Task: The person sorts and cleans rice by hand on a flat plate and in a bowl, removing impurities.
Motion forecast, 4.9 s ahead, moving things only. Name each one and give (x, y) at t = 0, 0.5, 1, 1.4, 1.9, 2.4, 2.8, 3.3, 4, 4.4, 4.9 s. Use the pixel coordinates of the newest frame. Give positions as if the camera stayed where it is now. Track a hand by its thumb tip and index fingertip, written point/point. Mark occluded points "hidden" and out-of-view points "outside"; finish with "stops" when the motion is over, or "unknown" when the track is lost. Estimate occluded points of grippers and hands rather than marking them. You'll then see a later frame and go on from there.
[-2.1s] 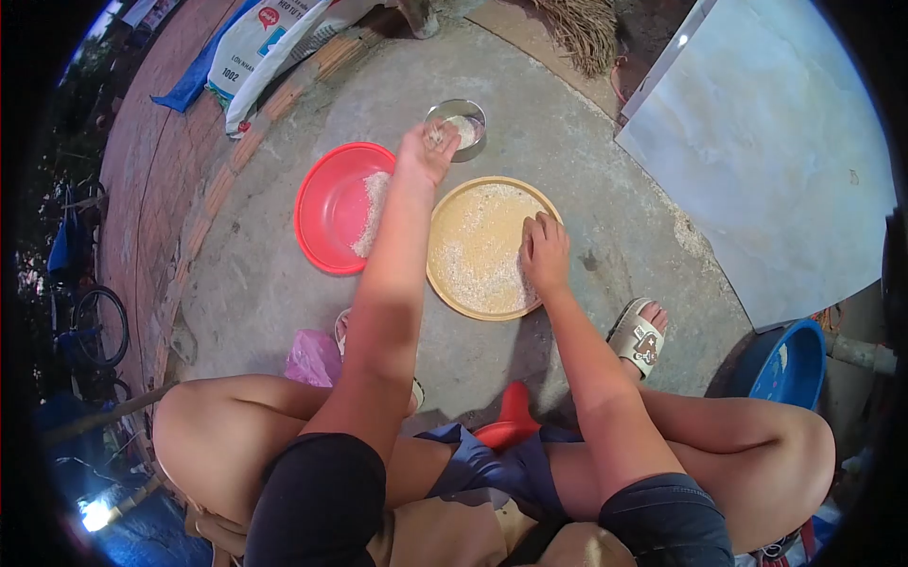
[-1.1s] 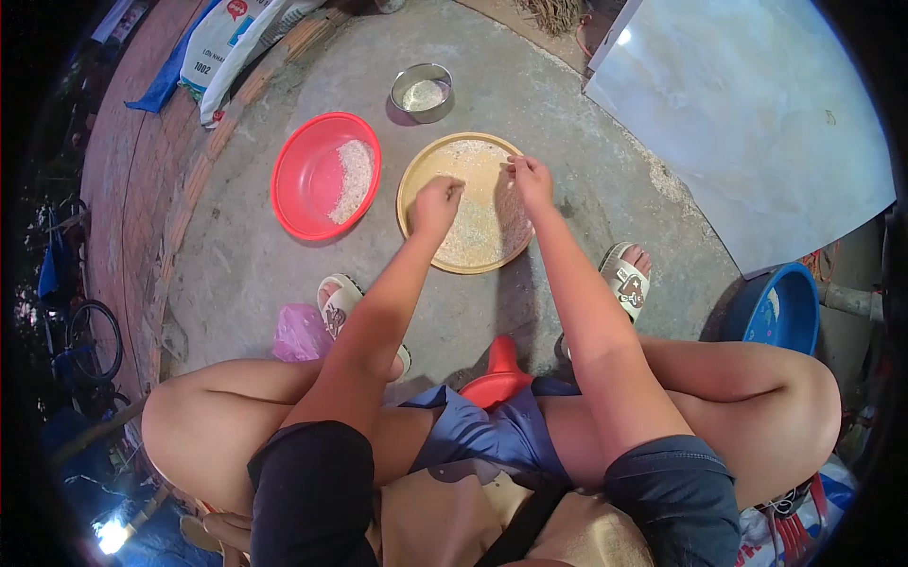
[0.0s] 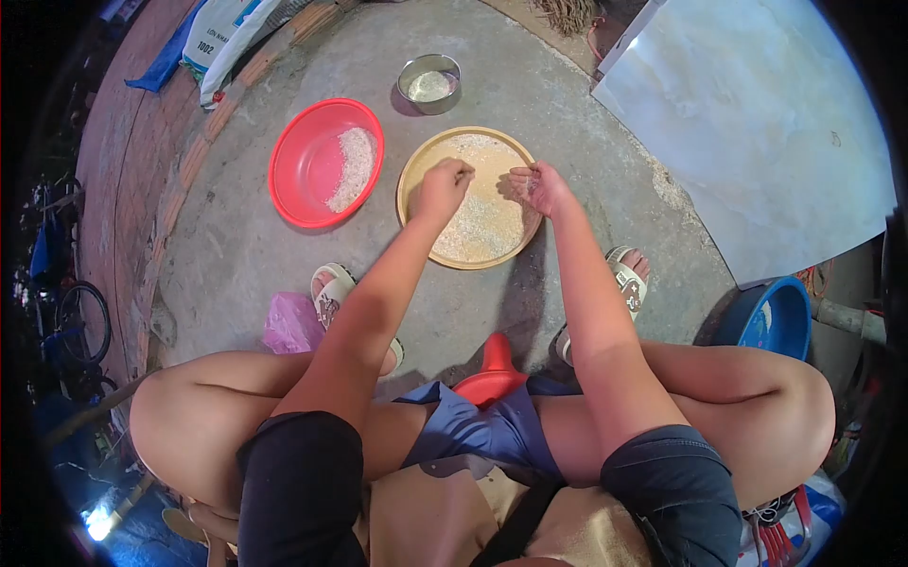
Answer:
left hand: (475, 181)/(474, 174) (476, 202)/(480, 192) (472, 208)/(475, 200) (474, 168)/(473, 157) (466, 197)/(455, 165) (463, 195)/(452, 164) (453, 189)/(452, 165) (416, 158)/(432, 156) (404, 181)/(421, 177) (417, 160)/(433, 157) (433, 150)/(443, 148)
right hand: (529, 163)/(508, 170) (523, 165)/(505, 165) (516, 171)/(498, 171) (489, 161)/(473, 160) (497, 141)/(481, 137) (467, 76)/(455, 87) (470, 185)/(474, 165) (462, 221)/(464, 217) (470, 208)/(470, 202) (465, 208)/(467, 194) (447, 154)/(449, 142)

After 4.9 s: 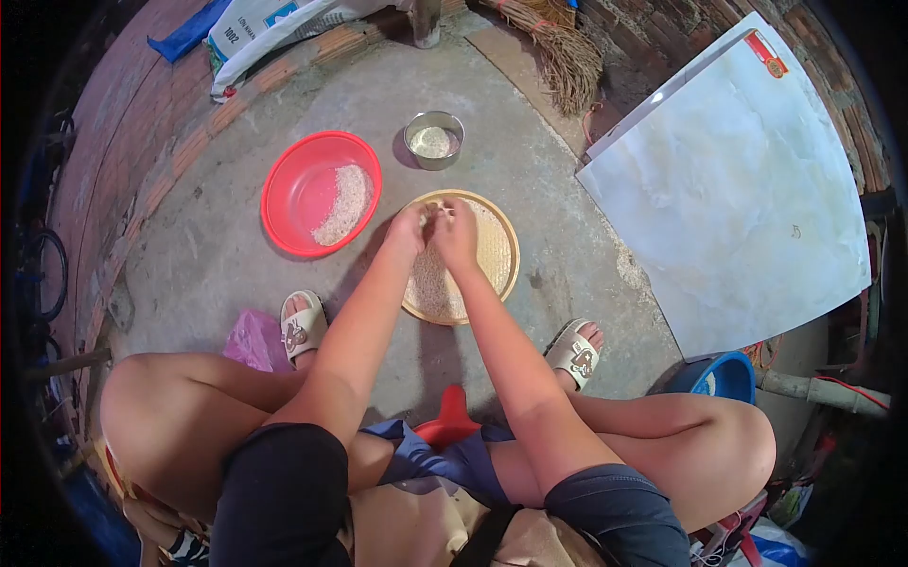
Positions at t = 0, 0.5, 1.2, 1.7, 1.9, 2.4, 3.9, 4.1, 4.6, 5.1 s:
left hand: (424, 205)/(434, 205) (476, 212)/(471, 202) (442, 245)/(443, 218) (427, 223)/(428, 213) (407, 208)/(416, 210) (413, 205)/(430, 207) (403, 219)/(417, 218) (398, 223)/(411, 223) (417, 227)/(432, 228) (414, 154)/(426, 157)
right hand: (440, 214)/(445, 203) (494, 210)/(476, 204) (482, 157)/(488, 161) (426, 283)/(434, 258) (435, 291)/(435, 279) (445, 246)/(455, 224) (437, 223)/(435, 209) (425, 258)/(422, 241) (425, 232)/(424, 227) (474, 251)/(475, 238)

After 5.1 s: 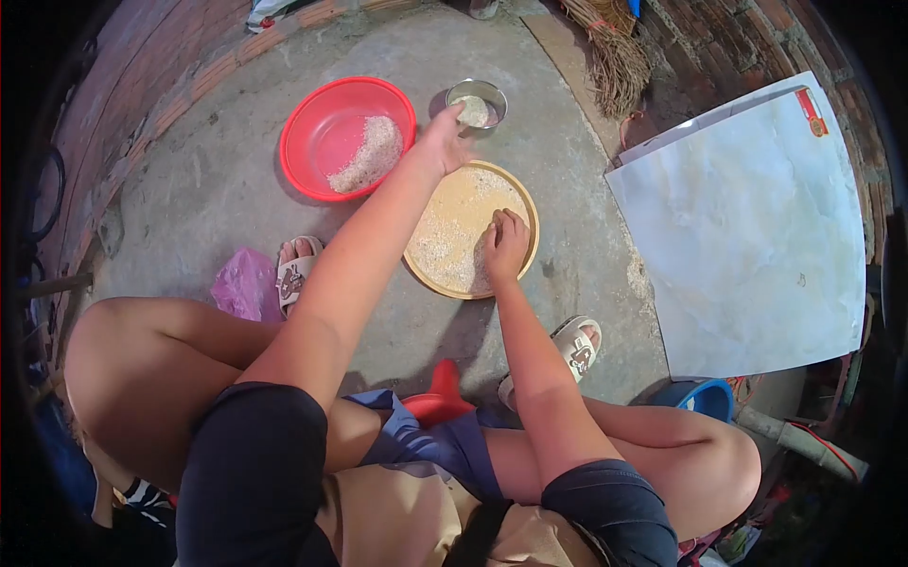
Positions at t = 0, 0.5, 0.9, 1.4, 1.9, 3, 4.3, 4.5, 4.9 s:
left hand: (460, 116)/(468, 123) (473, 255)/(481, 236) (471, 223)/(475, 219) (487, 231)/(491, 198) (483, 219)/(485, 214) (517, 210)/(515, 194) (466, 252)/(470, 234) (458, 246)/(466, 242) (518, 212)/(521, 199)
right hand: (497, 227)/(501, 215) (502, 224)/(501, 215) (514, 206)/(507, 201) (538, 205)/(522, 201) (513, 212)/(495, 217) (519, 196)/(499, 193) (527, 216)/(515, 206) (527, 216)/(514, 207) (518, 203)/(503, 198)

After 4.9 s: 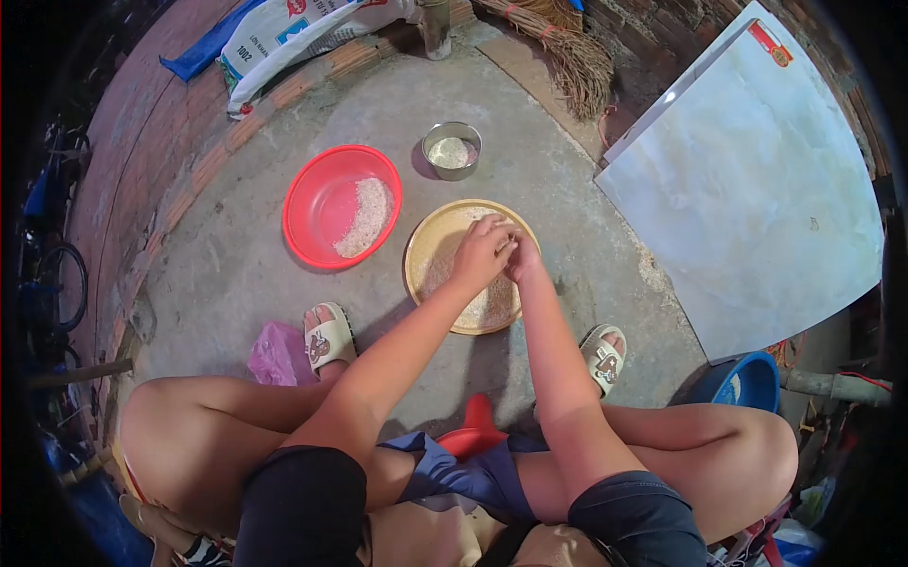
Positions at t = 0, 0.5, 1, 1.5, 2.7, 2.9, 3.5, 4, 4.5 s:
left hand: (508, 242)/(508, 229) (451, 230)/(473, 232) (441, 230)/(455, 230) (435, 226)/(443, 226) (420, 212)/(431, 212) (427, 215)/(437, 215) (419, 209)/(432, 208) (419, 214)/(432, 213) (429, 219)/(441, 220)
right hand: (513, 231)/(497, 230) (463, 228)/(459, 237) (467, 217)/(466, 222) (440, 291)/(447, 272) (449, 278)/(450, 268) (457, 232)/(457, 226) (449, 269)/(456, 257) (449, 283)/(455, 278) (473, 250)/(482, 262)

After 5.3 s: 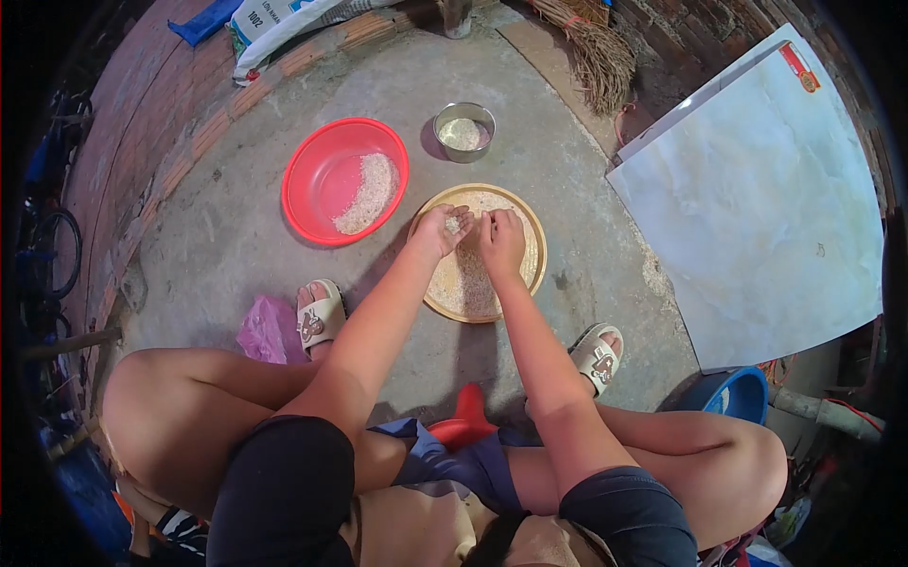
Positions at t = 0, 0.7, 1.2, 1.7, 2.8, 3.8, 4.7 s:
left hand: (450, 205)/(465, 208) (449, 210)/(463, 212) (445, 149)/(445, 152) (421, 232)/(413, 220) (413, 224)/(404, 212) (431, 229)/(426, 213) (509, 262)/(517, 235)
right hand: (486, 216)/(489, 219) (489, 250)/(491, 235) (489, 251)/(491, 236) (488, 252)/(491, 238) (541, 232)/(547, 234) (554, 249)/(559, 253) (550, 248)/(555, 253)

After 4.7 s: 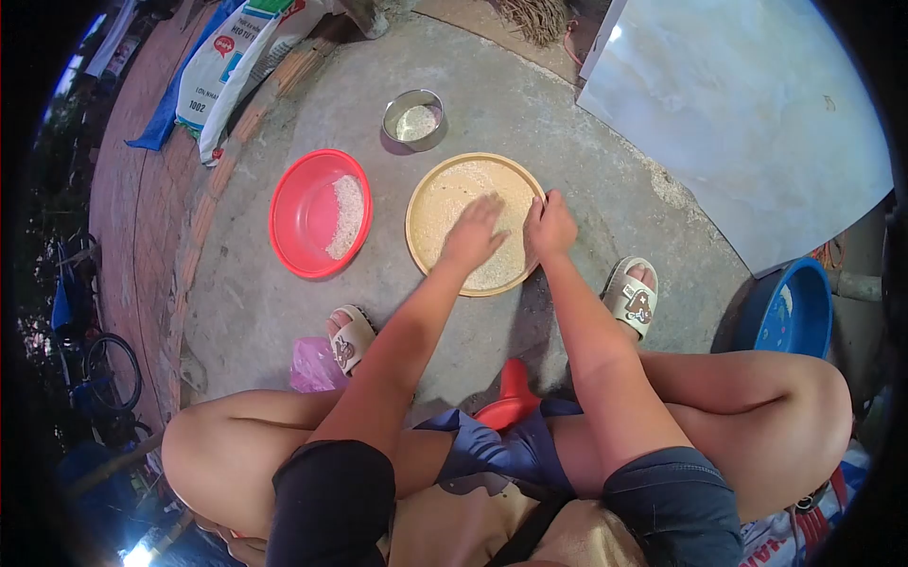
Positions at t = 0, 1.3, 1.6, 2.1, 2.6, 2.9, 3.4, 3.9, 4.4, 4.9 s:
left hand: (502, 229)/(499, 199) (457, 216)/(446, 198) (493, 241)/(496, 233) (497, 202)/(499, 195) (488, 198)/(482, 179) (532, 239)/(530, 219) (472, 221)/(474, 214) (475, 196)/(472, 184) (513, 230)/(511, 201) (507, 241)/(512, 236)
right hand: (539, 199)/(548, 202) (518, 187)/(516, 198) (521, 186)/(513, 197) (520, 184)/(500, 193) (548, 174)/(539, 188) (544, 174)/(534, 186) (532, 177)/(515, 189) (533, 169)/(520, 179) (547, 173)/(525, 178) (551, 175)/(527, 177)

